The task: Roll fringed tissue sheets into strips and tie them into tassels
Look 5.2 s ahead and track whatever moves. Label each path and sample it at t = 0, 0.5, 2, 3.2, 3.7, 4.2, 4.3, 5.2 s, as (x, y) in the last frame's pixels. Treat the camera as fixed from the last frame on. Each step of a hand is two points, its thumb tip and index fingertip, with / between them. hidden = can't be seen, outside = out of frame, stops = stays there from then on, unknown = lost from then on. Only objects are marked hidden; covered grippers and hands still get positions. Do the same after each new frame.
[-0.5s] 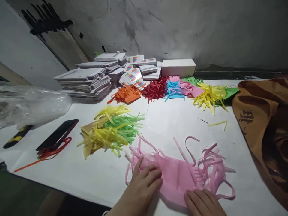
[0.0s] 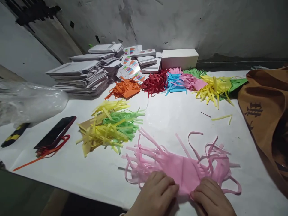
pink fringed tissue sheet: (180, 172) (181, 171) (185, 169) (181, 169) (181, 170) (180, 168) (178, 169) (178, 167)
left hand: (174, 194)/(178, 189) (172, 191)/(180, 193) (174, 163)/(176, 164) (172, 164)/(171, 166) (171, 170)/(169, 172) (171, 169)/(170, 173) (170, 169)/(169, 173) (168, 158)/(168, 164)

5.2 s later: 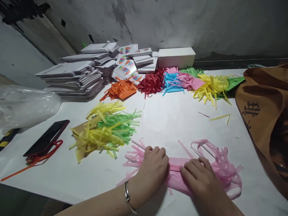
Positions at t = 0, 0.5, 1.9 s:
pink fringed tissue sheet: (176, 171) (176, 171) (184, 171)
left hand: (166, 161)/(166, 167) (172, 166)/(171, 170) (172, 164)/(172, 166)
right hand: (192, 172)/(183, 174) (188, 173)/(182, 179) (196, 169)/(192, 176)

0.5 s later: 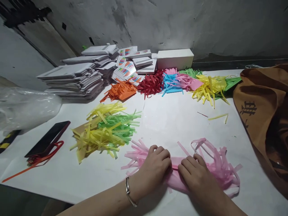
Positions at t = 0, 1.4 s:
pink fringed tissue sheet: (176, 170) (183, 170)
right hand: (187, 172)/(182, 178) (195, 168)/(192, 174)

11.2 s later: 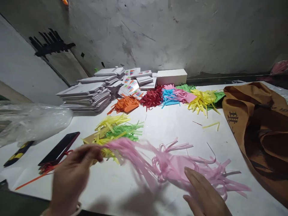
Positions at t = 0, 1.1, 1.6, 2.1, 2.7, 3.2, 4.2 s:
pink fringed tissue sheet: (184, 169) (182, 178) (176, 178) (177, 171) (173, 167) (174, 175) (171, 174)
pink fringed tissue sheet: (128, 153) (93, 154) stops
left hand: (98, 145)/(97, 145) (169, 182)/(181, 166) (133, 156)/(146, 143) (162, 173)/(163, 180) (163, 162)/(162, 168) (164, 177)/(168, 181) (166, 174)/(164, 179)

